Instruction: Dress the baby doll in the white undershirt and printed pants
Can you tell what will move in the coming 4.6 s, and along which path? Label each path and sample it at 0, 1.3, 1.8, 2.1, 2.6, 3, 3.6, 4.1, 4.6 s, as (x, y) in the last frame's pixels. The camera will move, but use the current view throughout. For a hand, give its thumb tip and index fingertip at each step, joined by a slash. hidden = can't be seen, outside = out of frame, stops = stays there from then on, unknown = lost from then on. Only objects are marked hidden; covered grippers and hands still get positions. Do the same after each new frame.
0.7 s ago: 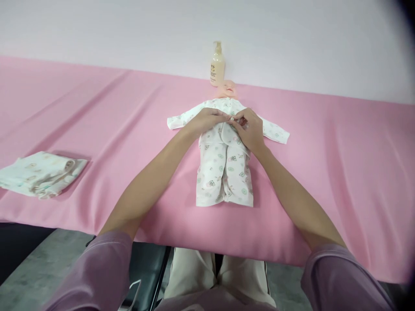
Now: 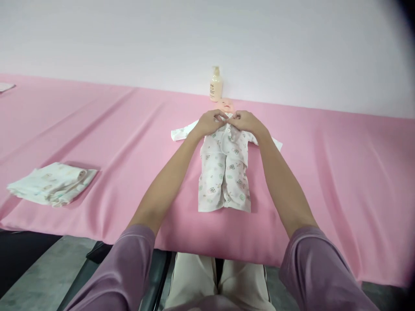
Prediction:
right hand: (227, 123)/(234, 123) (233, 123)/(232, 119) (230, 122)/(230, 118) (228, 122)/(230, 118) (225, 120)/(229, 115) (225, 121)/(229, 109) (225, 122)/(231, 109) (232, 118)/(234, 117) (232, 117)/(230, 114)

